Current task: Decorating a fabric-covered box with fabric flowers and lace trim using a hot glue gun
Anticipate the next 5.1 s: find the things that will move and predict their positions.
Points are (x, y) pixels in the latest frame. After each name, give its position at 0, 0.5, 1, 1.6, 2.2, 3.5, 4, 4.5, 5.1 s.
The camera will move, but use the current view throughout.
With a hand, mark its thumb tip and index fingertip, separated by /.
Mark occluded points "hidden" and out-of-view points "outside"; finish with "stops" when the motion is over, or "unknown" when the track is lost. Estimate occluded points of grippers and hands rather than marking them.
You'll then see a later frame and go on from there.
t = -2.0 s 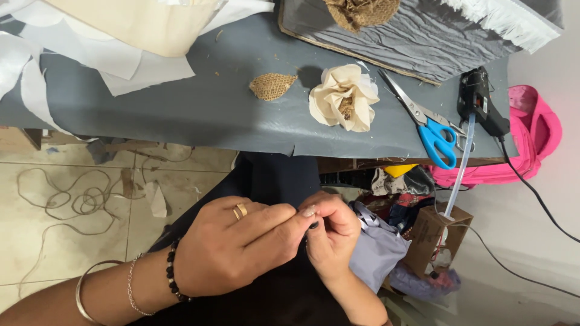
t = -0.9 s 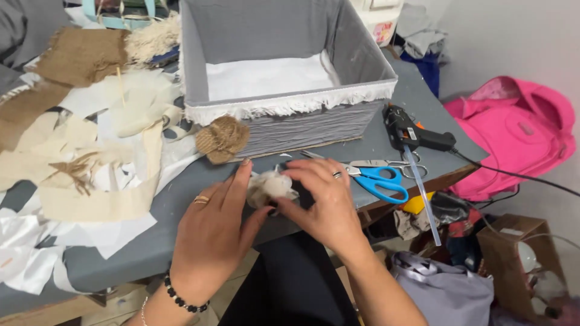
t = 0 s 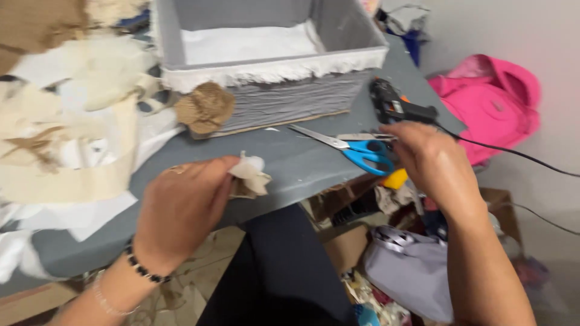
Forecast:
cream fabric flower: (250, 177) (251, 180) (289, 190) (342, 204) (345, 207) (343, 213) stops
black hot glue gun: (397, 106) (393, 103) (454, 137) (431, 232) (427, 237) (435, 240) (428, 244) (428, 255) (425, 248)
left hand: (226, 177)/(235, 164) (252, 204)/(243, 168) (271, 214)/(287, 197) (349, 243)/(348, 231) (352, 242)/(343, 239) (339, 256)/(335, 248) (333, 258)/(333, 250) (330, 257)/(332, 249) (339, 244)/(336, 243)
right hand: (398, 145)/(384, 129) (422, 127)/(400, 84) (448, 173)/(452, 152) (422, 248)/(413, 225) (417, 251)/(409, 235) (415, 248)/(419, 234) (417, 250)/(415, 239) (415, 261)/(415, 246) (421, 252)/(417, 239)

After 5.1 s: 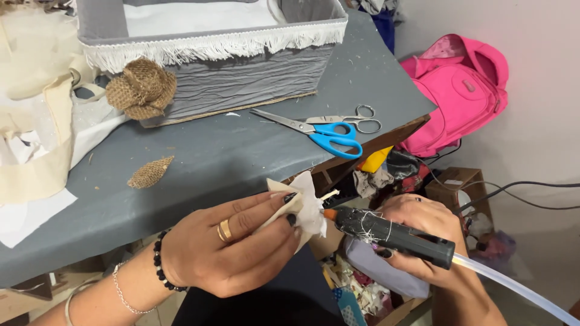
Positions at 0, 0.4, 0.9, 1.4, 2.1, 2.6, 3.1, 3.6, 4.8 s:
cream fabric flower: (300, 208) (303, 208) (296, 205) (254, 207) (246, 135) (234, 117) (220, 114) (226, 124) (224, 155)
black hot glue gun: (390, 235) (397, 247) (386, 241) (399, 158) (356, 106) stops
left hand: (293, 240)/(291, 238) (291, 241)/(296, 236) (281, 258)/(291, 241) (229, 236)/(236, 212) (222, 112)/(254, 72) (206, 65)/outside (149, 138)/(161, 10) (157, 162)/(175, 88) (181, 133)/(203, 156)
right hand: (385, 241)/(382, 226) (388, 256)/(389, 240) (377, 247)/(378, 236) (406, 179)/(402, 154) (286, 156)/(279, 111) (260, 134)/(262, 132) (251, 116)/(251, 119) (249, 104)/(249, 110) (262, 115)/(258, 114)

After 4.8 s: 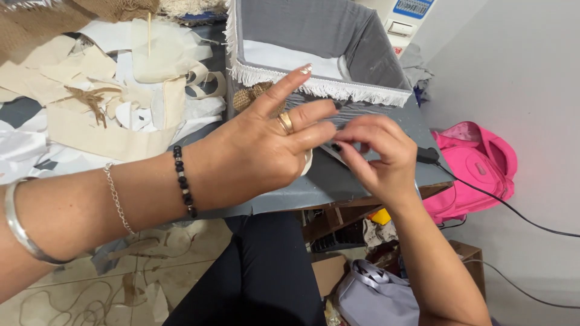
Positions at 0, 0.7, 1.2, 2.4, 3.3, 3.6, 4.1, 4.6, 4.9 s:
cream fabric flower: (307, 161) (301, 130) (305, 143) (300, 128) (293, 125) (293, 126) (292, 131) (306, 131) (306, 133)
left hand: (295, 134)/(295, 157) (275, 137)/(274, 104) (292, 130)/(303, 134) (306, 110)/(316, 110) (252, 143)/(291, 60) (257, 156)/(294, 74) (289, 149)/(310, 108) (316, 105)/(292, 97) (315, 110)/(298, 111)
right hand: (339, 140)/(338, 138) (324, 120)/(321, 119) (320, 128)/(323, 132) (310, 145)/(315, 131) (308, 128)/(305, 124) (305, 133)/(305, 121) (297, 138)/(309, 94) (303, 146)/(319, 115) (303, 146)/(326, 127)

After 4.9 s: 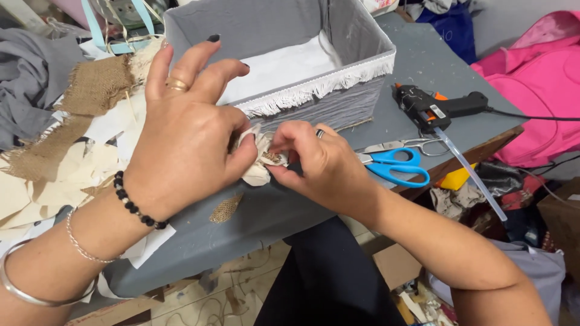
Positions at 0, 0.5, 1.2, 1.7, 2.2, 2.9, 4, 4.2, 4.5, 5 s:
cream fabric flower: (258, 158) (257, 146) (249, 147) (256, 145) (255, 153) (258, 167) (289, 183) (265, 164) (248, 174) (270, 187)
left hand: (251, 133)/(236, 141) (262, 111)/(264, 106) (253, 168)/(227, 106) (240, 132)/(233, 134) (244, 133)/(234, 135) (225, 138)/(229, 135) (233, 142)/(220, 141) (218, 135)/(219, 136) (235, 179)/(225, 154) (254, 193)/(251, 196)
right hand: (269, 168)/(280, 141) (268, 156)/(282, 131) (274, 157)/(264, 128) (271, 154)/(277, 150) (265, 162)/(271, 146) (288, 159)/(279, 154) (309, 188)/(302, 178) (285, 161)/(277, 151) (256, 159)/(256, 150) (280, 170)/(263, 155)

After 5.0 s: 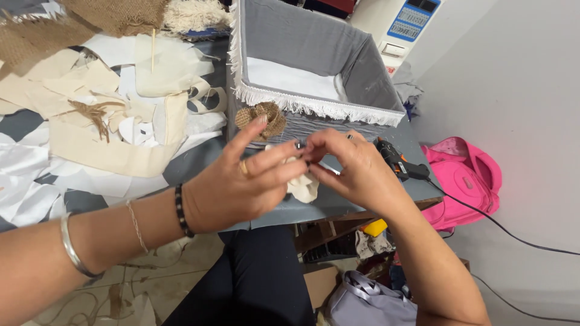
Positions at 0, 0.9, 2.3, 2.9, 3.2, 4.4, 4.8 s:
cream fabric flower: (301, 179) (301, 140) (281, 145) (286, 141) (296, 144) stops
left hand: (286, 180)/(282, 182) (287, 136)/(282, 145) (276, 132)/(284, 92) (276, 127)/(289, 93) (280, 157)/(310, 111) (277, 154)/(293, 128) (289, 167)/(300, 104)
right hand: (310, 169)/(308, 150) (307, 141)/(305, 133) (285, 142)/(289, 124) (295, 133)/(295, 122) (296, 141)/(303, 121) (308, 148)/(302, 135) (299, 151)/(302, 134)

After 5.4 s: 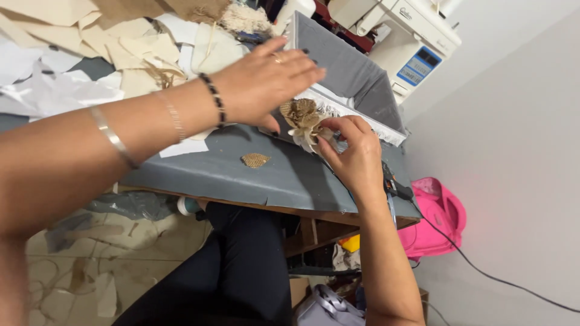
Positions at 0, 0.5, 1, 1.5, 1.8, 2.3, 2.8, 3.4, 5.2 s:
cream fabric flower: (308, 133) (307, 134) (308, 136) (308, 138) (326, 141) (333, 144) (336, 146) (335, 136) (337, 171)
left hand: (277, 138)/(326, 73) (278, 126)/(312, 97) (289, 142)/(313, 96) (293, 136)/(313, 99) (308, 159)/(334, 126) (322, 139)/(324, 130) (328, 133)/(335, 124) (333, 127)/(331, 126) (340, 151)/(341, 152)
right hand: (322, 139)/(321, 126) (320, 130)/(321, 124) (315, 135)/(326, 123) (317, 133)/(322, 124) (346, 149)/(350, 144) (373, 184)/(368, 178) (340, 146)/(335, 130) (412, 200)/(413, 174) unknown

